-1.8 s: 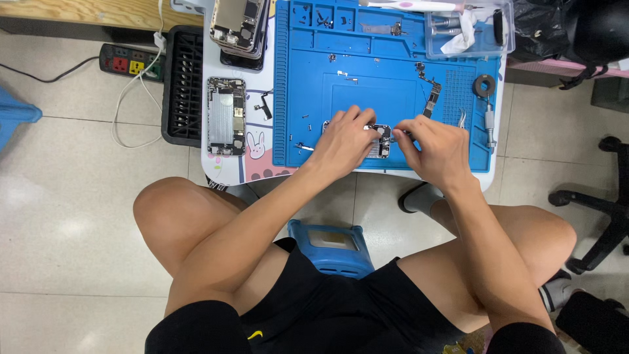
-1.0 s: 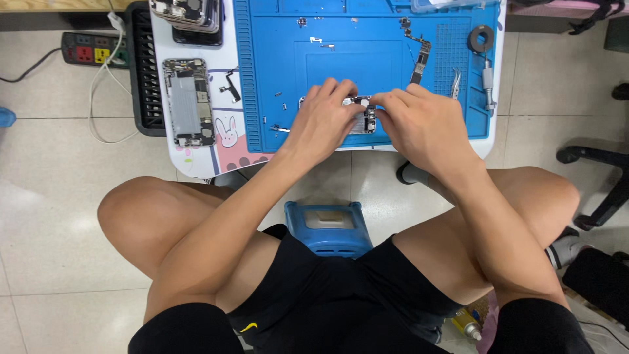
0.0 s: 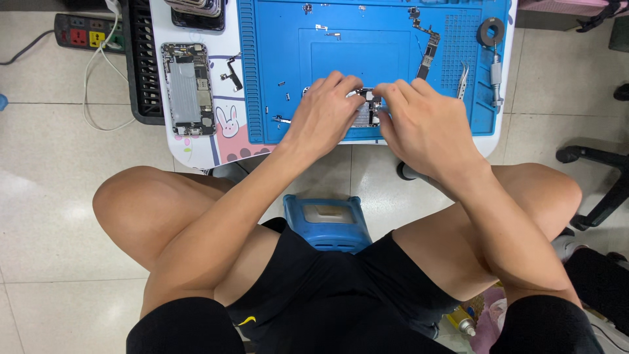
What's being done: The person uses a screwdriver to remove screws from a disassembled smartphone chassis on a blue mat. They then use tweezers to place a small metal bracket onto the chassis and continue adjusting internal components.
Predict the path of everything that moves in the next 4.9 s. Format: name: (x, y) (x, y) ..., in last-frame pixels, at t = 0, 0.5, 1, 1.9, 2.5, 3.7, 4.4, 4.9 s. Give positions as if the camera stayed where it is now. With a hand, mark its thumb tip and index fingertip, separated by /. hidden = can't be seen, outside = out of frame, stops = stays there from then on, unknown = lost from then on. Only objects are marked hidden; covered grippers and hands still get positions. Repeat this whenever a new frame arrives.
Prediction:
light blue precision screwdriver: hidden hidden hidden hidden hidden (434, 94) (423, 113) (499, 64)
left hand: (353, 110)/(357, 105) (350, 118)/(354, 108) (349, 119)/(357, 105) (352, 115)/(352, 109) (348, 119)/(354, 109) (344, 114)/(369, 108) (350, 121)/(365, 114) (365, 130)/(374, 110)
right hand: (381, 110)/(379, 95) (386, 102)/(383, 95) (377, 103)/(384, 104) (381, 93)/(392, 106) (381, 95)/(385, 99) (417, 89)/(424, 93) (406, 112)/(406, 105) (496, 69)/(508, 56)

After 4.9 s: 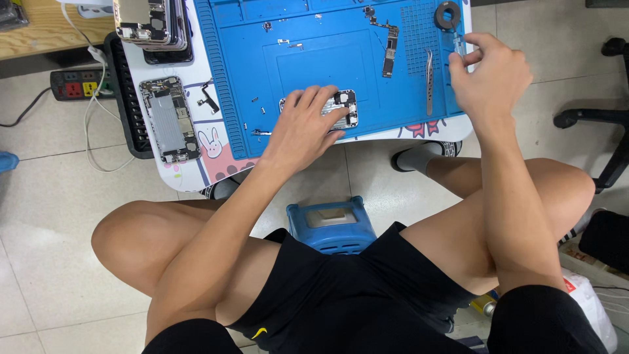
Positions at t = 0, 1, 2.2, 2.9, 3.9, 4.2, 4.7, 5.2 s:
light blue precision screwdriver: (458, 45) (440, 58) stops
silver-gray precision screwdriver: (457, 54) (460, 50) (373, 84) (361, 90) (357, 95) (360, 96) (349, 103) hidden
left hand: (340, 131)/(345, 110) (334, 125)/(339, 105) (333, 128)/(336, 106) (333, 129)/(334, 108) stops
right hand: (457, 51)/(466, 36) (460, 62)/(465, 51) (375, 83)/(379, 75) (357, 91)/(369, 82) (354, 97)/(364, 87) (347, 100)/(361, 88) (355, 92)/(353, 99) (345, 86)/(348, 91)

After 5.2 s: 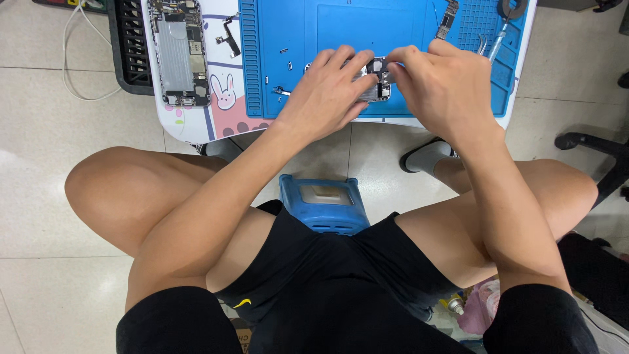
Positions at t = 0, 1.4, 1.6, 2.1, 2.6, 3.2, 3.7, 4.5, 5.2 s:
silver-gray precision screwdriver: hidden hidden hidden (403, 73) (398, 79) (393, 85) (395, 82) (400, 78) (434, 68)
right hand: (396, 57)/(398, 63) (392, 68)/(394, 54) (394, 52)/(402, 56) (398, 71)/(401, 56) (400, 78)/(410, 89) (391, 86)/(423, 98) (383, 84)/(417, 98) (394, 75)/(401, 69) (415, 61)/(421, 55)

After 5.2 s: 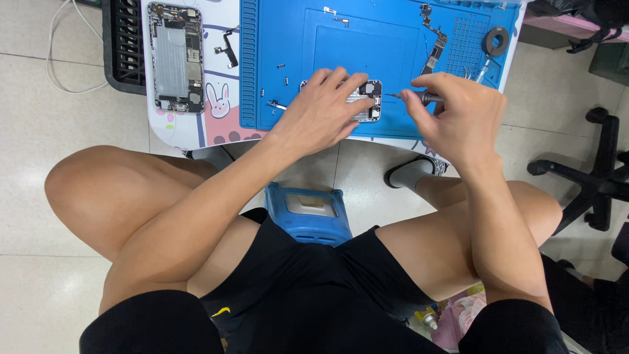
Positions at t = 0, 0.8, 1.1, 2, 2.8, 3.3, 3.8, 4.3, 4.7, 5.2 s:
silver-gray precision screwdriver: (423, 96) (435, 100) (433, 95) (438, 116) hidden hidden hidden hidden (542, 73) (542, 73)
left hand: (355, 122)/(367, 104) (357, 82)/(364, 71) (368, 68)/(375, 64) (352, 50)/(358, 60) (382, 60)/(382, 60) (384, 57)/(382, 19) (350, 95)/(346, 64) (371, 75)/(365, 53) (410, 63)/(404, 43) (408, 55)/(397, 30)
right hand: (406, 88)/(412, 83) (409, 99)/(419, 96) (408, 97)/(413, 93) (416, 115)/(419, 105) (503, 88)/(504, 64) (473, 75)/(488, 60) (459, 91)/(478, 77) (467, 89)/(472, 100) (467, 98)/(468, 111) (486, 99)/(489, 105)

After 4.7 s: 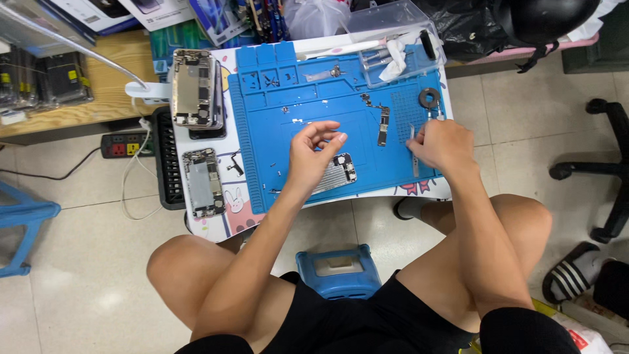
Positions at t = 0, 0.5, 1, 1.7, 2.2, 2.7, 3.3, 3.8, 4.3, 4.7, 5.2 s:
light blue precision screwdriver: (429, 117) (430, 122) (421, 126) (417, 122) (402, 129) (391, 127) stops
left hand: (345, 137)/(338, 125) (340, 133)/(330, 119) (336, 135)/(329, 118) (347, 136)/(340, 121) (355, 145)/(344, 125) (352, 142)/(341, 127) (350, 145)/(339, 132) (353, 143)/(344, 132) (351, 142)/(349, 140) stops
right hand: (415, 141)/(420, 150) (430, 137)/(437, 140) (432, 132)/(425, 123) (397, 123)/(395, 125) (380, 130)/(376, 131) (372, 127)/(372, 129) stops

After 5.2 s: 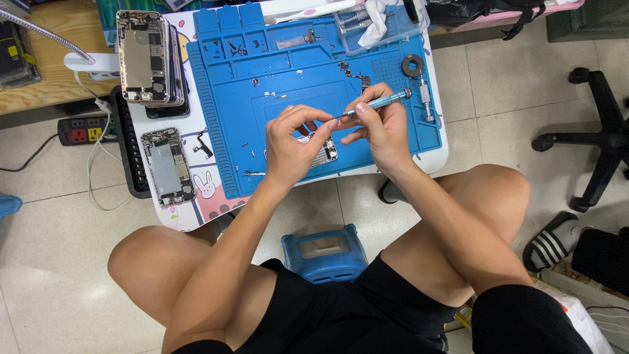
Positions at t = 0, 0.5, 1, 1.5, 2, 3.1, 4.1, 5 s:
light blue precision screwdriver: (377, 102) (376, 100) (376, 100) (376, 100) (377, 102) (349, 128) (341, 134) (341, 133)
left hand: (336, 121)/(333, 120) (335, 121)/(333, 119) (335, 120)/(336, 117) (336, 121)/(337, 117) (335, 123)/(333, 110) (316, 145)/(308, 130) (319, 142)/(312, 130) (320, 142)/(313, 130)
right hand: (358, 103)/(361, 104) (357, 103)/(359, 104) (356, 102)/(358, 104) (356, 102)/(357, 105) (359, 100)/(361, 103) (331, 132)/(336, 141) (324, 139)/(329, 137) (324, 140)/(329, 138)

